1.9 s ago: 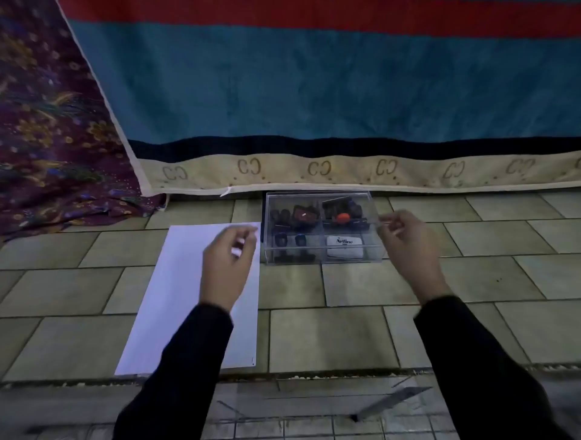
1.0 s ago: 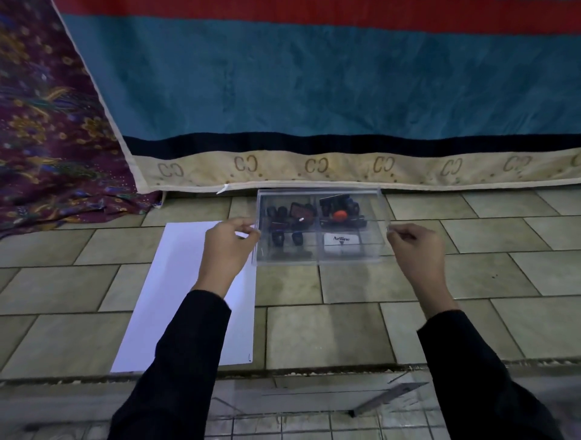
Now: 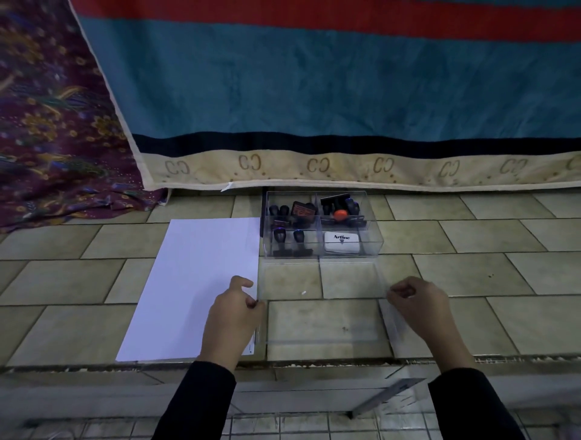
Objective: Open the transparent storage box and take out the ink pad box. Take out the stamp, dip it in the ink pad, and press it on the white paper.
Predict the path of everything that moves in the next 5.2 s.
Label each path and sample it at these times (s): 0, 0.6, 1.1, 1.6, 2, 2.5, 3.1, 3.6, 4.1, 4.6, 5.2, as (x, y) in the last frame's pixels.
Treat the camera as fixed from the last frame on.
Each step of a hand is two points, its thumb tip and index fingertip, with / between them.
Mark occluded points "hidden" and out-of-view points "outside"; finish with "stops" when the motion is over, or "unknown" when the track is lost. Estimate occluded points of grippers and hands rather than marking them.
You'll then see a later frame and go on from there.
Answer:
Artline ink pad box: (341, 241) (336, 241) (340, 219) (288, 289) (289, 289) (287, 289) (286, 280) (282, 274) (278, 273) stops
purple-topped stamp: (280, 239) (280, 239) (280, 239) (280, 239) (280, 239) (280, 239) (280, 239) (280, 239) (279, 231) (278, 229) (285, 260)
left hand: (257, 301)/(254, 290) (250, 293)/(246, 280) (247, 280)/(246, 266) (288, 305)/(277, 265) (286, 302)/(277, 271) (283, 306)/(270, 280) (280, 299)/(266, 267) (275, 294)/(262, 263) (275, 295)/(263, 267) (275, 296)/(263, 268) (261, 281)/(253, 256)
right hand: (388, 296)/(391, 294) (345, 234)/(346, 232) (346, 216)/(347, 207) (293, 280)/(291, 274) (287, 298)/(287, 269) (294, 299)/(288, 284) (290, 256)/(287, 246) (287, 245)/(288, 240) (279, 221)/(280, 220) (275, 228)/(274, 219) (281, 264)/(277, 246)

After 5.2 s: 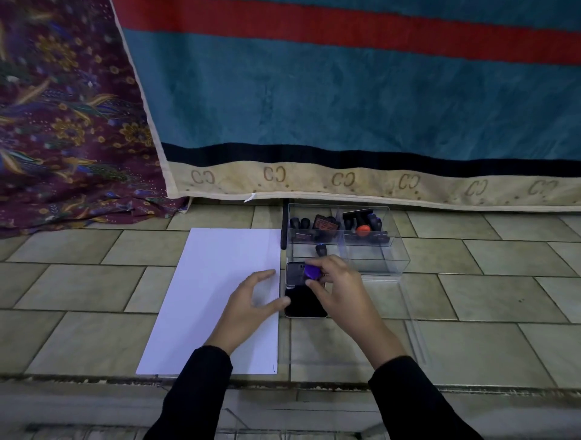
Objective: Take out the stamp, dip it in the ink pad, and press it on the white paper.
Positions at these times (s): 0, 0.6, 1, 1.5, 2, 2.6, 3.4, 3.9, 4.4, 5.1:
purple-topped stamp: (311, 276) (301, 292) (272, 259) (200, 221) (191, 222) (213, 202) (304, 287) (302, 290) (271, 260) (192, 225)
left hand: (287, 297)/(277, 270) (174, 279)/(168, 268) (174, 284)/(175, 272) stops
right hand: (307, 280)/(304, 261) (294, 297)/(293, 277) (267, 258)/(267, 251) (202, 218)/(201, 216) (196, 220)/(194, 217) (214, 203)/(215, 197) (300, 291)/(298, 274) (297, 293)/(300, 281) (270, 263)/(271, 251) (195, 221)/(198, 218)

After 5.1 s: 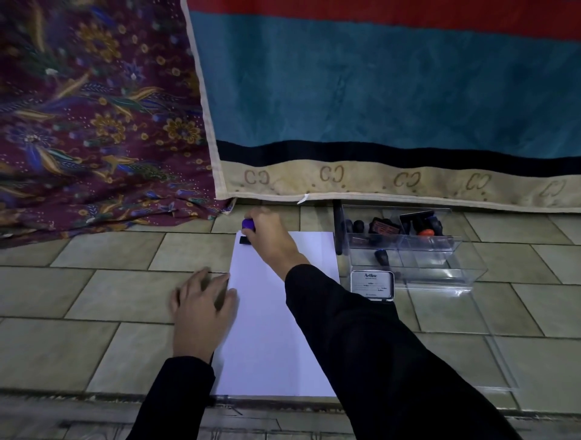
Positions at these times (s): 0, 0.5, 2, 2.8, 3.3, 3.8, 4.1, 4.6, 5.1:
purple-topped stamp: (248, 230) (242, 235) (445, 248) hidden hidden (422, 258) stops
blue-topped stamp: (381, 258) (381, 258) (381, 258) (382, 250) (380, 251) (381, 274) (379, 297) (379, 298) (327, 258)
left hand: (230, 294)/(228, 281) (230, 293)/(228, 282) (230, 294)/(228, 281) (231, 294)/(229, 280) (229, 290)/(227, 278) (227, 280)/(215, 264) (343, 313)/(329, 277) (368, 330)/(357, 299) (233, 279)/(228, 265)
right hand: (249, 225)/(250, 221) (251, 234)/(247, 234) (439, 245)/(445, 240) (379, 243)/(379, 244) (384, 245)/(379, 244) (379, 271)/(379, 263) (373, 301)/(370, 284) (376, 300)/(370, 283) (327, 258)/(324, 247)

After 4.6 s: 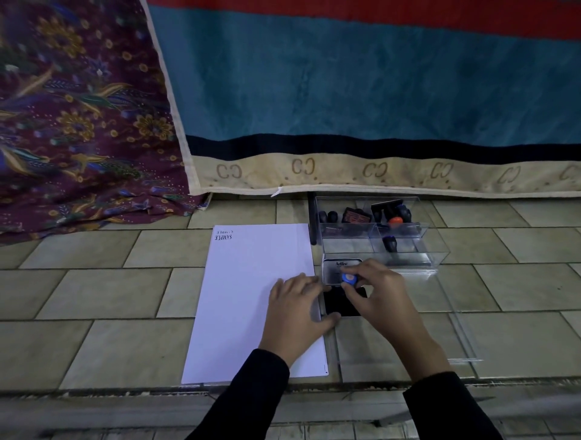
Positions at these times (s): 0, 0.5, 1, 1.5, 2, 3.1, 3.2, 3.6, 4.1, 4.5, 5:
blue-topped stamp: (349, 282) (299, 247) (221, 228) (213, 233) (290, 223) (348, 296) (344, 286) (328, 266) (219, 236) (214, 239) (212, 240)
left hand: (339, 313)/(330, 285) (209, 272)/(204, 259) (209, 276)/(208, 264) (208, 276)/(208, 264) (202, 270)/(201, 258) (342, 314)/(326, 288) (341, 315)/(326, 288) (220, 265)/(217, 255) (206, 275)/(206, 263) stops
right hand: (345, 285)/(339, 269) (298, 247)/(296, 236) (227, 226)/(224, 224) (224, 231)/(219, 229) (293, 227)/(290, 212) (349, 303)/(342, 285) (346, 292)/(340, 275) (327, 272)/(323, 259) (226, 234)/(221, 231) (223, 238)/(218, 239) (225, 240)/(221, 243)

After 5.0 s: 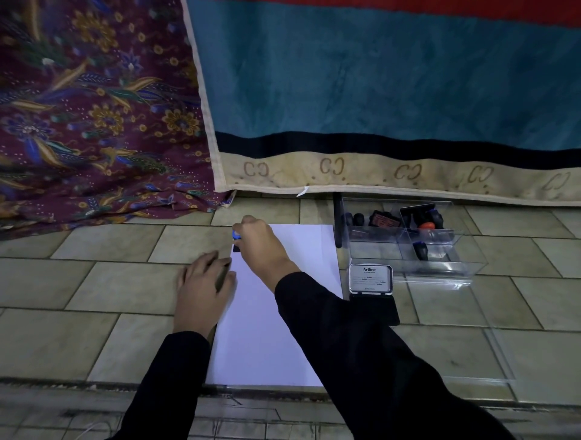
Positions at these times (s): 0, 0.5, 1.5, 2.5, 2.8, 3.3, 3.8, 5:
blue-topped stamp: (237, 239) (281, 197) (446, 250) hidden hidden hidden (444, 253) (444, 253)
wide stamp with red knob: (384, 220) (384, 220) (384, 220) (380, 221) (384, 212) (390, 220) (380, 294) (275, 251)
left hand: (229, 274)/(228, 261) (229, 274)/(230, 263) (231, 274)/(230, 262) (230, 273)/(231, 262) (231, 273)/(231, 261) (222, 264)/(226, 254) (370, 327)/(353, 288) (228, 277)/(220, 263)
right hand: (249, 239)/(245, 242) (284, 200)/(284, 182) (446, 250)/(447, 244) (386, 204)/(384, 202) (384, 204)/(380, 201) (387, 220)/(386, 202) (375, 297)/(369, 279) (269, 252)/(270, 237)

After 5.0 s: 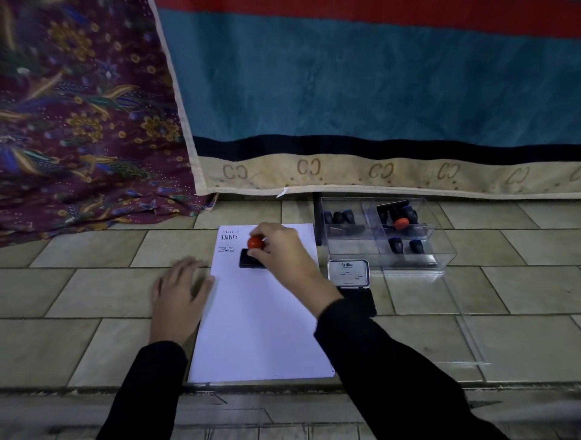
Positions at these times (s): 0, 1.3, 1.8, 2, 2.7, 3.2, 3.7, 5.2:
wide stamp with red knob: (255, 249) (308, 229) (359, 285) (358, 291) (356, 294) (350, 278) (228, 255) (220, 259)
left hand: (210, 278)/(203, 265) (210, 277)/(211, 268) (331, 302)/(316, 272) (353, 319)/(333, 284) (350, 315)/(333, 287) (262, 260)/(261, 252) (215, 287)/(210, 276) (215, 288)/(209, 279)
right hand: (249, 251)/(249, 236) (308, 232)/(308, 216) (356, 288)/(353, 271) (354, 291)/(352, 275) (350, 297)/(347, 278) (341, 280)/(341, 263) (228, 250)/(226, 237) (228, 254)/(226, 253)

